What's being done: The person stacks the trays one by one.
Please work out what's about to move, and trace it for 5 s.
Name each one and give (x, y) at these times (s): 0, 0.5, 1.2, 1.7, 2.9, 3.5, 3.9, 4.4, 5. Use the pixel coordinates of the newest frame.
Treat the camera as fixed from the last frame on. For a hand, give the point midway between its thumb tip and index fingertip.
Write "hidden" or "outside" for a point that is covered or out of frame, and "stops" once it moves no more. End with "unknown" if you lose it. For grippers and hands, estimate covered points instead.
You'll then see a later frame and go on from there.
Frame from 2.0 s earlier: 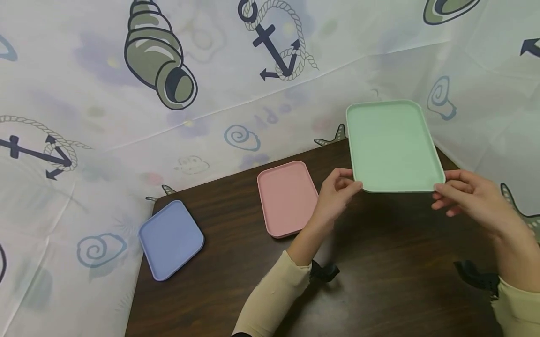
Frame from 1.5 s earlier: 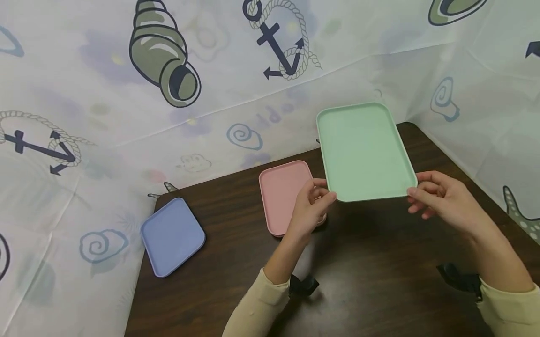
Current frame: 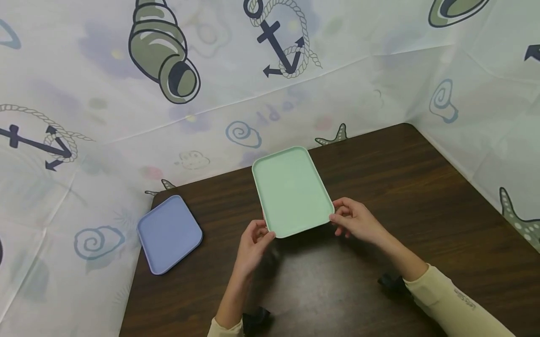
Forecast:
left hand: (266, 229) (260, 226) (260, 221) (260, 220) (260, 223) (263, 226) (263, 229) (246, 244) (215, 263)
right hand: (323, 212) (314, 213) (313, 210) (313, 210) (312, 210) (313, 210) (313, 211) (300, 210) (253, 246)

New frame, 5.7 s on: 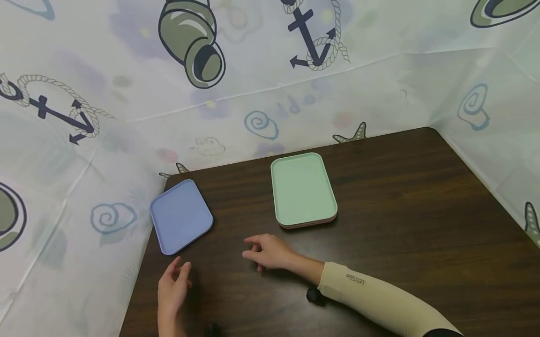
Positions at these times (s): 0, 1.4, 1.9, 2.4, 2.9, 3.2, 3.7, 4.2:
blue tray: (181, 216) (181, 216) (183, 218) (192, 230) (194, 239) (192, 243) (180, 241) (174, 216)
left hand: (176, 259) (157, 248) (158, 252) (168, 265) (174, 276) (175, 281) (167, 281) (159, 260)
right hand: (237, 247) (217, 233) (218, 235) (219, 235) (221, 236) (219, 238) (212, 232) (211, 215)

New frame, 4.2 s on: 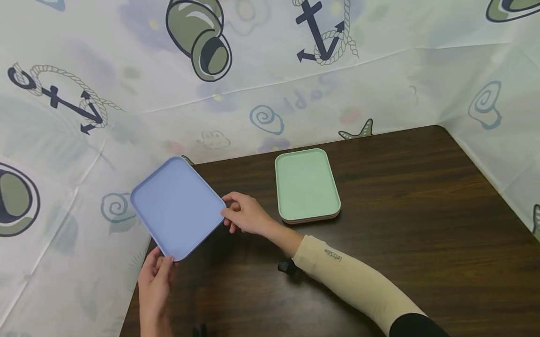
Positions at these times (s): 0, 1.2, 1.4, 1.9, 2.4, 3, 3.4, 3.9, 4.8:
blue tray: (178, 207) (250, 170) (261, 166) (280, 165) (295, 168) (301, 175) (304, 178) stops
left hand: (164, 249) (221, 206) (230, 202) (246, 196) (261, 196) (267, 199) (271, 200) stops
right hand: (214, 207) (285, 191) (295, 190) (310, 189) (321, 192) (325, 198) (328, 200) stops

